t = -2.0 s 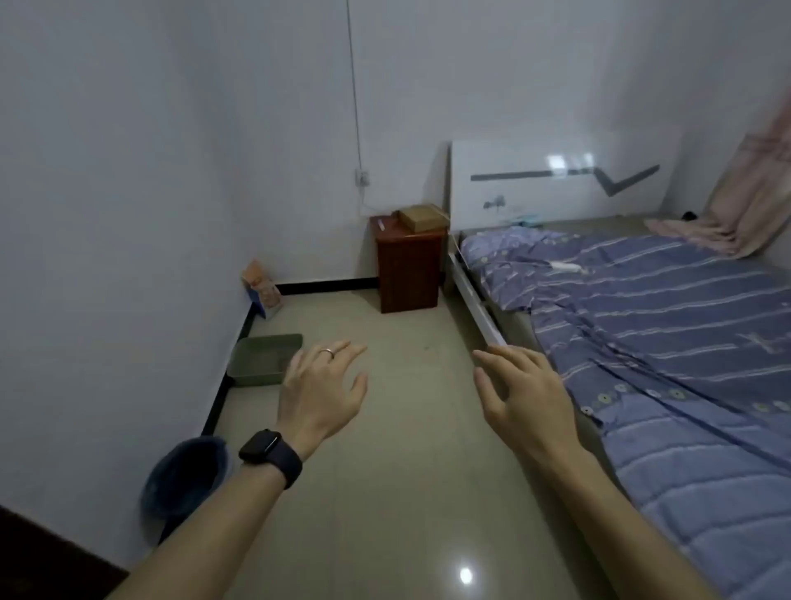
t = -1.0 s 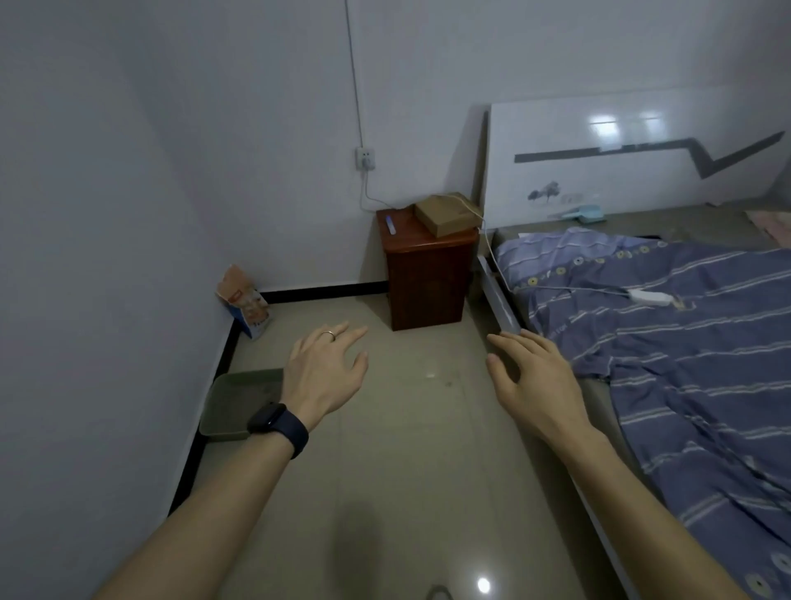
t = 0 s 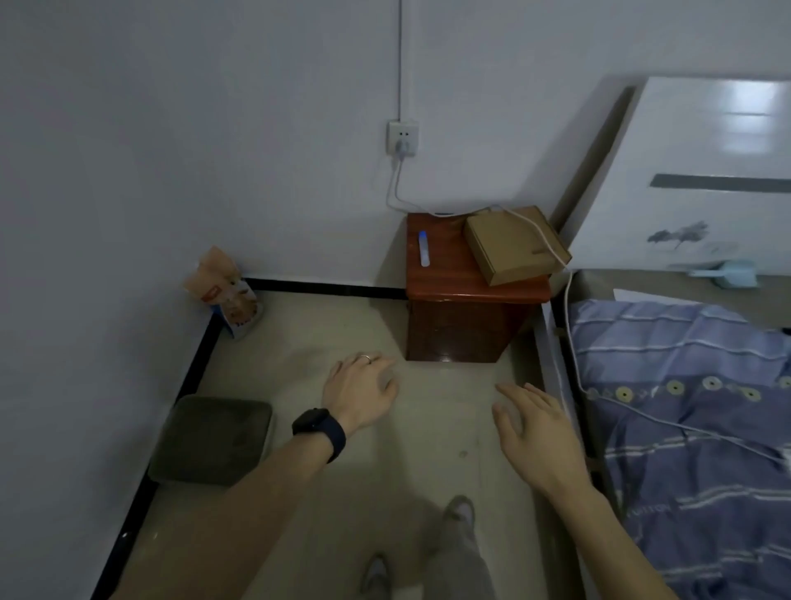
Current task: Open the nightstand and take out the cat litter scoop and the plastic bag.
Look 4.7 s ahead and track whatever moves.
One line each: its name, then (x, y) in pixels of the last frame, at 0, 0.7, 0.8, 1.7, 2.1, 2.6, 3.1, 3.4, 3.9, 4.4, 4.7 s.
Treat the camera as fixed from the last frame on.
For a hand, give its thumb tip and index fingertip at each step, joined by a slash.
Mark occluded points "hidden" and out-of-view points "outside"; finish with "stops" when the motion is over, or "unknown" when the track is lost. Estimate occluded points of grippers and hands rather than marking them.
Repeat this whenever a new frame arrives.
red-brown wooden nightstand door: (460, 343) (460, 343) (460, 343) (460, 343) (466, 332) (467, 350) (486, 367) (506, 388) (518, 394) (561, 390) (561, 390)
left hand: (396, 378)/(395, 357) (415, 321)/(404, 316) (417, 323)/(404, 317) (426, 323)/(410, 316) (423, 320)/(414, 316) (423, 344)/(419, 350) (454, 328)/(456, 308) (460, 329)/(456, 309) (459, 331)/(457, 310) (425, 369)/(423, 351) (428, 360)/(426, 348)
right hand: (498, 409)/(500, 388) (449, 328)/(453, 314) (444, 332)/(452, 314) (439, 330)/(452, 315) (445, 337)/(454, 317) (450, 337)/(454, 338) (479, 372)/(499, 349) (507, 382)/(517, 360) (516, 390)/(528, 365) (450, 383)/(449, 366) (436, 373)/(434, 364)

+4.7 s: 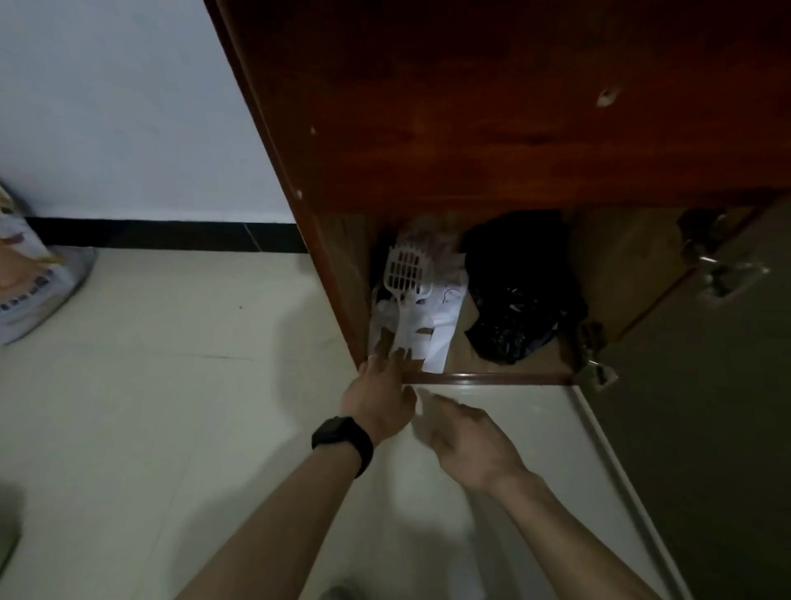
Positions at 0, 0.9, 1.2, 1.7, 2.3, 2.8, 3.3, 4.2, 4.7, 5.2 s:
red-brown wooden nightstand door: (704, 421) (704, 421) (704, 421) (704, 421) (704, 421) outside outside (545, 326) (524, 319) (524, 319)
white slotted litter scoop: (404, 282) (469, 268) (475, 307) (524, 444) (506, 413) (445, 398) (401, 393) (197, 418) (107, 516) hidden
clear plastic bag with red print: (429, 245) (437, 256) (421, 288) (462, 420) (489, 376) (445, 376) (386, 368) (181, 415) (92, 520) hidden
left hand: (408, 385)/(406, 351) (420, 332)/(422, 339) (420, 376)/(425, 382) (505, 413)/(464, 351) (468, 382)/(466, 382) (417, 381)/(412, 369) (370, 376)/(349, 336) (146, 417)/(122, 387) (47, 520)/(8, 502) unknown
right hand: (429, 427)/(426, 396) (471, 293)/(444, 318) (461, 329)/(460, 321) (509, 462)/(502, 436) outside outside outside (428, 315)/(497, 209) (374, 456)/(425, 385) unknown

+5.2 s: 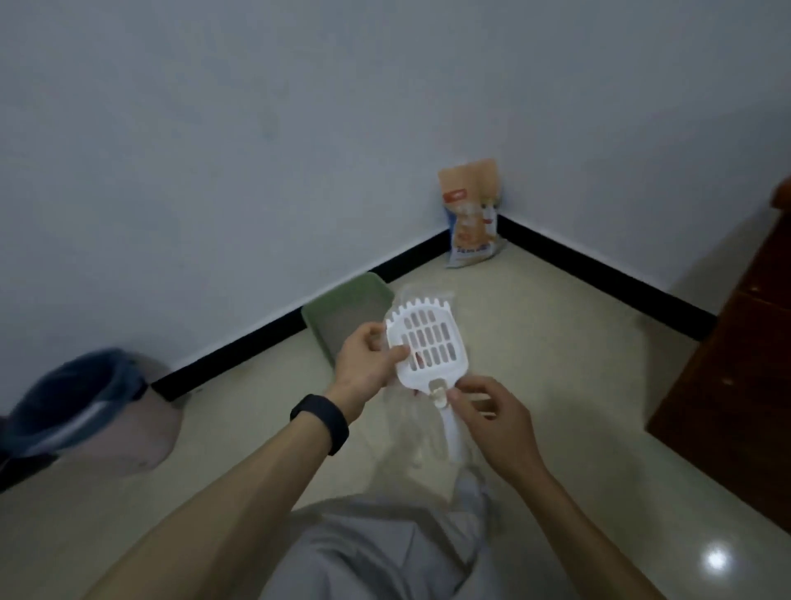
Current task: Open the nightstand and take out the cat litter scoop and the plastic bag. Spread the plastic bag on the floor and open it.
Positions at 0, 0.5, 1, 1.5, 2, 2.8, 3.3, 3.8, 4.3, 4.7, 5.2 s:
white slotted litter scoop: (429, 353) (275, 383) (276, 425) (259, 388) (220, 367) (211, 369) (188, 378) (188, 378) (188, 378) (188, 378) (220, 394)
clear plastic bag with red print: (408, 396) (288, 435) (238, 473) (235, 435) (222, 425) (206, 434) (190, 409) (174, 420) (161, 450) (173, 434) (211, 447)
left hand: (407, 344)/(394, 331) (272, 392)/(263, 394) (204, 466)/(207, 461) (207, 419)/(207, 425) (193, 428)/(196, 435) (162, 444)/(166, 451) (153, 399)/(158, 420) (142, 415)/(155, 414) (130, 444)/(139, 442) (139, 420)/(132, 436) (162, 456)/(171, 454)
right hand: (452, 393)/(456, 387) (302, 407)/(309, 411) (300, 450)/(311, 448) (290, 407)/(301, 409) (254, 379)/(265, 376) (229, 375)/(240, 379) (219, 390)/(224, 374) (208, 397)/(191, 370) (177, 426)/(180, 422) (200, 416)/(197, 415) (248, 403)/(268, 400)

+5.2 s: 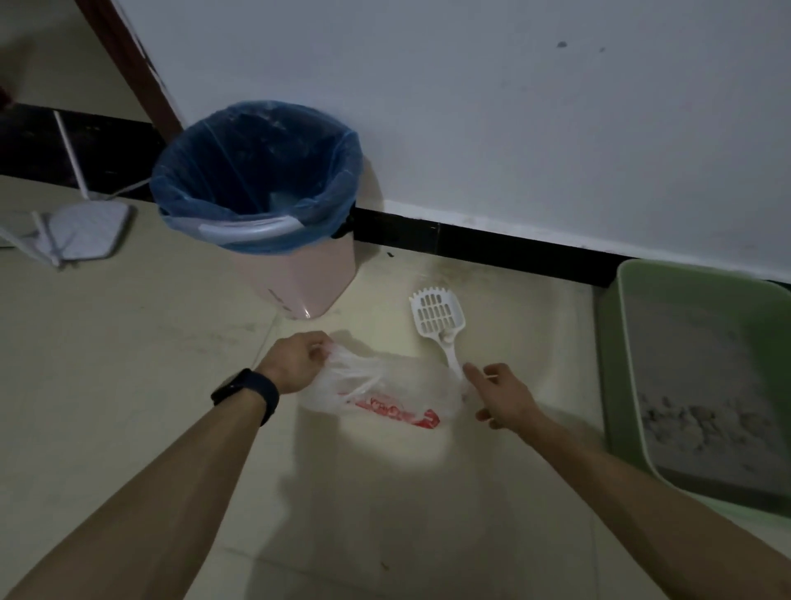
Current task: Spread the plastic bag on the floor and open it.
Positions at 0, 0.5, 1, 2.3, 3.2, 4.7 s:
white slotted litter scoop: (439, 319) (407, 280) (413, 261) (402, 274) stops
clear plastic bag with red print: (383, 390) (362, 375) (335, 371) (402, 380) (457, 382) (429, 371)
left hand: (320, 349)/(330, 354) (300, 364)/(310, 364) (259, 388)/(271, 380) (352, 335)/(347, 343) (402, 380)/(414, 371) (411, 389)/(427, 354)
right hand: (467, 367)/(485, 373) (442, 323)/(445, 319) (430, 300)/(423, 310) (434, 382)/(447, 350) (508, 352)/(509, 358) (436, 392)/(428, 373)

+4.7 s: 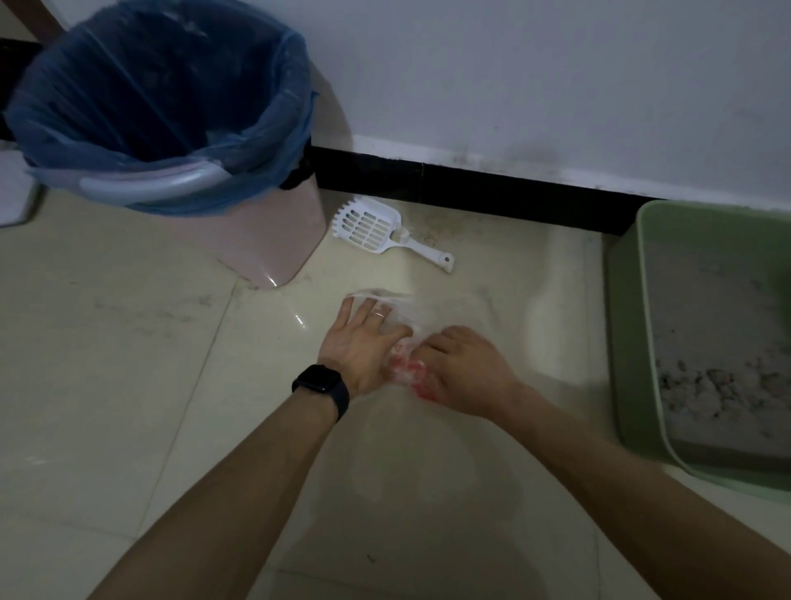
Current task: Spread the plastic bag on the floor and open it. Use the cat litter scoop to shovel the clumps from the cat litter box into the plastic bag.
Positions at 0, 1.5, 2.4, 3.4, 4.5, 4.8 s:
white slotted litter scoop: (377, 230) (389, 222) outside (720, 393) (719, 360) (552, 357)
clear plastic bag with red print: (414, 346) (430, 366) (486, 369) (510, 376) (510, 376) (456, 371)
single gray litter clump: hidden hidden hidden (666, 365) (673, 332) (532, 334)
left hand: (394, 367)/(412, 326) (383, 336)/(375, 308) (432, 320)/(411, 290) (671, 384)/(660, 326) (507, 351)/(523, 285) (392, 369)/(411, 306)
right hand: (423, 373)/(413, 349) (431, 267)/(440, 261) outside (750, 409)/(749, 435) (737, 428)/(723, 478) (593, 414)/(584, 458)

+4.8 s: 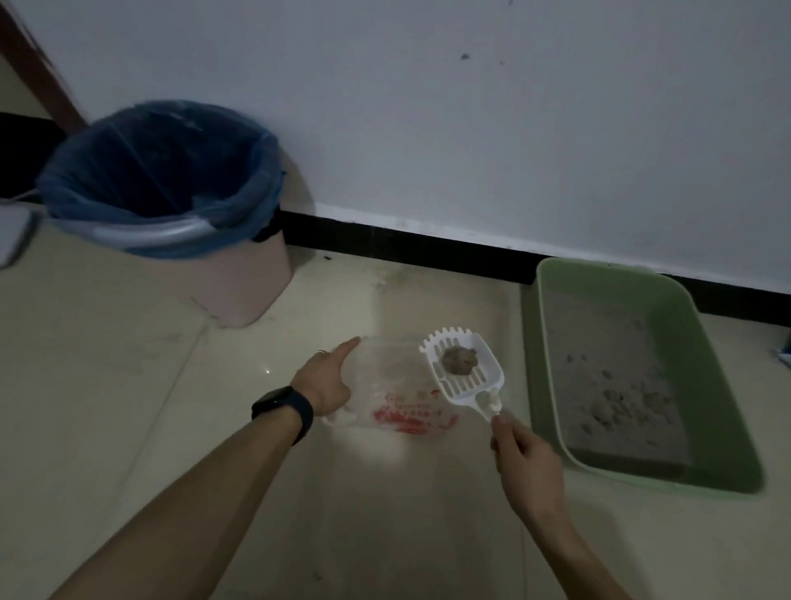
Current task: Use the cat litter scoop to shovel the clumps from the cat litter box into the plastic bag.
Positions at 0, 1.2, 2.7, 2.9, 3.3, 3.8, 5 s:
white slotted litter scoop: (465, 370) (426, 375) (608, 400) (624, 398) (662, 389) (640, 406) (519, 363)
single gray litter clump: (459, 360) (375, 395) stops
bunch of small gray litter clumps: hidden hidden (598, 386) (608, 383) (654, 377) (643, 396) (516, 355)
left hand: (341, 389)/(359, 337) (339, 380)/(345, 350) (569, 399)/(553, 349) (570, 406)/(553, 351) (568, 405)/(554, 352) (568, 405)/(557, 350) (363, 376)/(363, 325)
right hand: (499, 417)/(494, 455) (455, 413)/(469, 425) (653, 415)/(646, 429) (674, 429)/(661, 438) (699, 449)/(693, 469) (681, 462)/(665, 474) (552, 414)/(546, 438)

